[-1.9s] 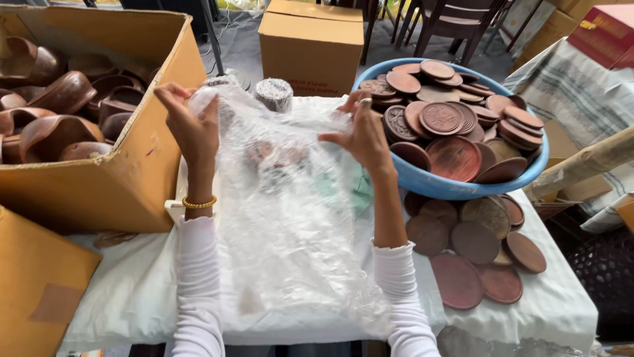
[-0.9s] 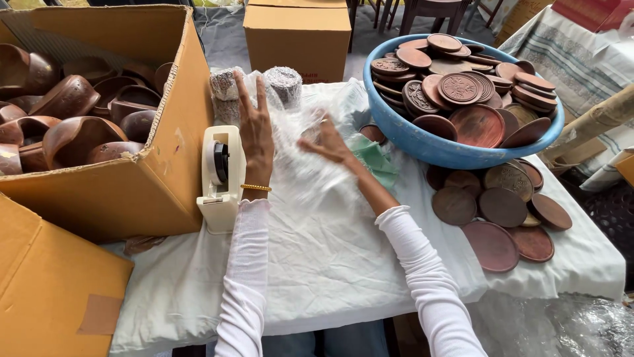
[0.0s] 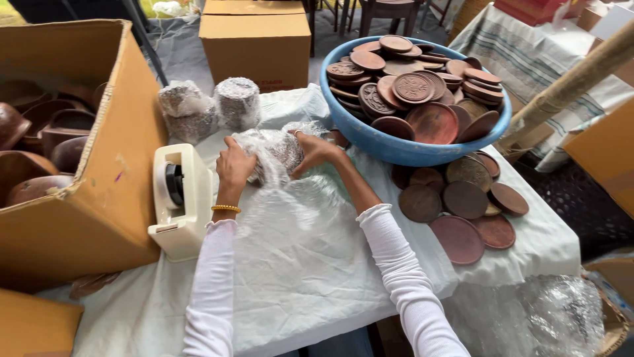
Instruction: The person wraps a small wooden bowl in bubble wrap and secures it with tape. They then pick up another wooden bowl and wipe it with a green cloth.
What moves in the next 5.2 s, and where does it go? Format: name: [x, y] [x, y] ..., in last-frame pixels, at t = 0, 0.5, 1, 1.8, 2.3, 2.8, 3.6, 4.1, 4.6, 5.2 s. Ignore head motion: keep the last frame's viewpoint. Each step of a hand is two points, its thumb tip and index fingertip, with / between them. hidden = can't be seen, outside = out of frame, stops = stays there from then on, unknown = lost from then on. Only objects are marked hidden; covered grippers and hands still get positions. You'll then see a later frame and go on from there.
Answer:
clear bubble wrap sheet: [272, 164] [273, 184] [275, 171] [282, 178] [278, 169] [281, 171] [277, 144] [273, 117] [286, 164] [289, 173]
small wooden bowl: [272, 157] [273, 168] [273, 168] [280, 157] [281, 162] [281, 163] [277, 128] [272, 131] [282, 174] [285, 184]
left hand: [256, 150]/[230, 140] [226, 145]/[221, 136] [218, 142]/[212, 131] [281, 177]/[253, 128] [283, 161]/[250, 130] [266, 199]/[247, 135] [262, 161]/[242, 104] [259, 139]/[241, 146] [270, 160]/[242, 177] [279, 176]/[249, 158]
right hand: [293, 179]/[290, 130] [289, 166]/[289, 143] [272, 160]/[279, 130] [298, 181]/[287, 131] [311, 186]/[288, 130] [311, 187]/[293, 133] [307, 149]/[304, 96] [303, 129]/[311, 133] [307, 155]/[316, 155] [314, 171]/[337, 171]

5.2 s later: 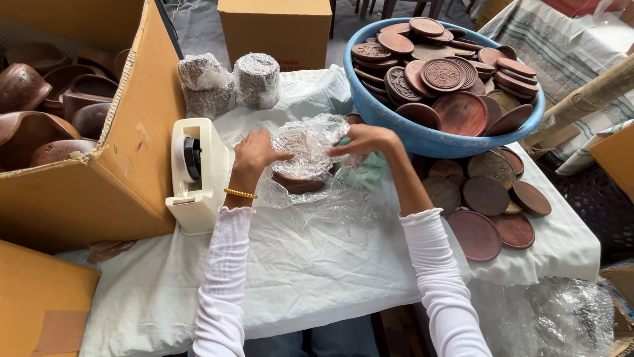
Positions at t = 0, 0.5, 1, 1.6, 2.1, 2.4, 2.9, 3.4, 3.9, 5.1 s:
left hand: [295, 159]/[265, 139] [304, 155]/[283, 124] [305, 151]/[286, 118] [299, 145]/[302, 131] [292, 142]/[278, 110] [290, 148]/[292, 105] [287, 163]/[293, 146] [289, 164]/[296, 149] [293, 158]/[290, 150] [275, 134]/[273, 133]
right hand: [331, 156]/[354, 157] [333, 149]/[317, 137] [330, 135]/[336, 129] [314, 152]/[317, 127] [314, 154]/[297, 137] [311, 154]/[295, 135] [317, 154]/[310, 148] [298, 128]/[301, 125] [297, 135]/[305, 122] [315, 143]/[309, 121]

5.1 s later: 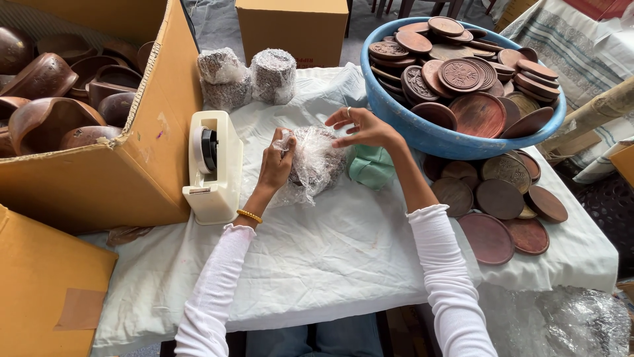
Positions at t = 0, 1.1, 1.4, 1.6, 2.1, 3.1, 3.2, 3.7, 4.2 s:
clear bubble wrap sheet: [311, 163] [305, 166] [306, 167] [306, 165] [304, 163] [310, 153] [309, 152] [305, 153] [298, 157]
left hand: [293, 136]/[291, 135] [298, 145]/[289, 153] [295, 140]/[290, 151] [293, 138]/[289, 154] [288, 134]/[287, 153] [302, 170]/[288, 118] [308, 192]/[284, 117] [275, 168]/[285, 125] [268, 137]/[266, 132]
right hand: [333, 147]/[327, 125] [310, 137]/[319, 132] [304, 144]/[310, 128] [319, 171]/[310, 147] [313, 205]/[308, 160] [310, 127]/[320, 118] [311, 123]/[328, 115] [316, 122]/[325, 120] [294, 160]/[279, 115]

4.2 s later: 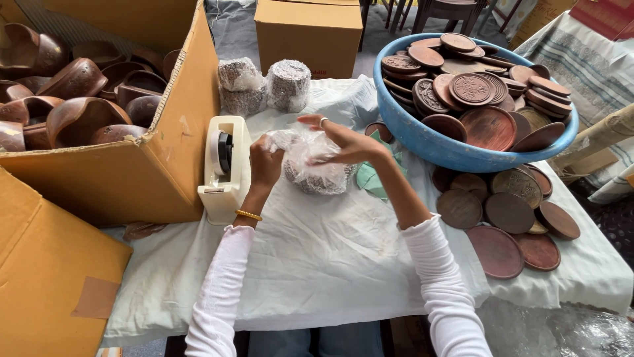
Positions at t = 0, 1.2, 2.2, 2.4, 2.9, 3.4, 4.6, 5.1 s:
left hand: [286, 141]/[284, 136] [322, 109]/[316, 127] [308, 162]/[302, 132] [316, 149]/[304, 135] [310, 129]/[311, 133] [299, 151]/[285, 145] [318, 138]/[308, 135] [328, 162]/[306, 133]
right hand: [311, 163]/[298, 119] [318, 156]/[318, 126] [333, 118]/[337, 103] [337, 112]/[359, 100] [304, 162]/[313, 130] [320, 148]/[317, 137] [320, 151]/[333, 137] [330, 152]/[329, 134]

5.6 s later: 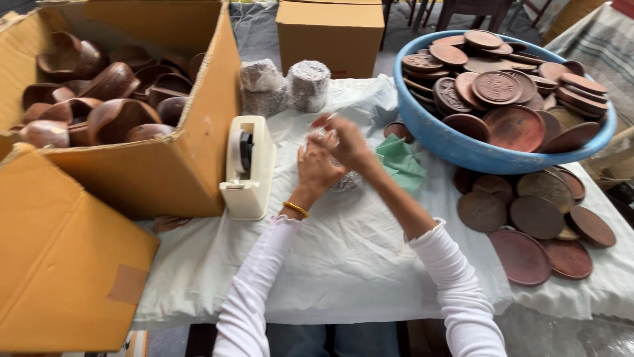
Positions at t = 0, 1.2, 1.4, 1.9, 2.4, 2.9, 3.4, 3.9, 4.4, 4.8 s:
clear bubble wrap sheet: [342, 177] [354, 159] [353, 160] [358, 157] [357, 157] [358, 172] [364, 164] stops
small wooden bowl: [342, 178] [353, 162] [353, 163] [358, 160] [357, 161] [358, 175] [364, 169] stops
strip of clear tape: hidden hidden [246, 183] [255, 195] [270, 206] [332, 147] [364, 144] [363, 147] [362, 144] [362, 142]
left hand: [349, 164]/[330, 130] [369, 164]/[342, 135] [370, 162]/[342, 133] [371, 161]/[345, 133] [373, 161]/[345, 134] [370, 167]/[342, 137] [374, 169]/[348, 139] stops
right hand: [311, 139]/[316, 125] [243, 152]/[246, 154] [240, 190]/[244, 197] [253, 201]/[254, 211] [267, 205]/[273, 211] [332, 150]/[329, 146] [364, 146]/[362, 141] [363, 151]/[367, 143] [360, 141]/[368, 138] [359, 142]/[369, 135]

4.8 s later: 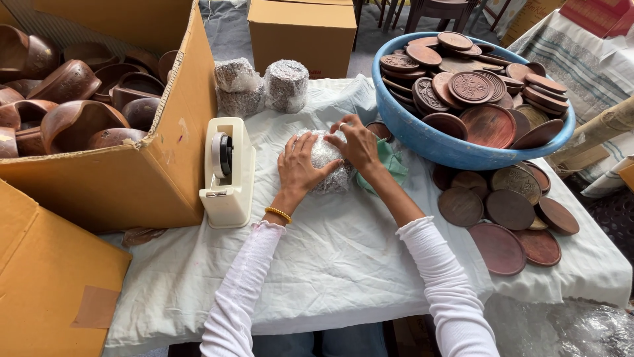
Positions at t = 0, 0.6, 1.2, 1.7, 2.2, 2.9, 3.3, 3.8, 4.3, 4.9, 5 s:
clear bubble wrap sheet: [326, 160] [329, 159] [329, 157] [326, 158] [328, 160] [317, 162] [314, 159] [317, 170] [320, 163] [315, 164] [315, 162]
small wooden bowl: [326, 164] [329, 163] [329, 161] [326, 162] [329, 164] [318, 167] [315, 164] [317, 173] [321, 166] [315, 167] [315, 165]
left hand: [340, 165]/[315, 136] [341, 164]/[315, 137] [339, 163]/[314, 135] [338, 163]/[312, 134] [340, 162]/[315, 132] [271, 133]/[260, 141] [289, 136]/[280, 125] [323, 171]/[312, 143] [325, 171]/[308, 143] stops
right hand: [325, 139]/[334, 132] [352, 133]/[354, 134] [327, 140]/[333, 128] [324, 135]/[340, 134] [333, 126]/[339, 127] [335, 136]/[345, 146] [341, 136]/[351, 125] [296, 136]/[299, 126] [216, 184]/[224, 183] [203, 182]/[207, 186] [206, 175]/[208, 181]

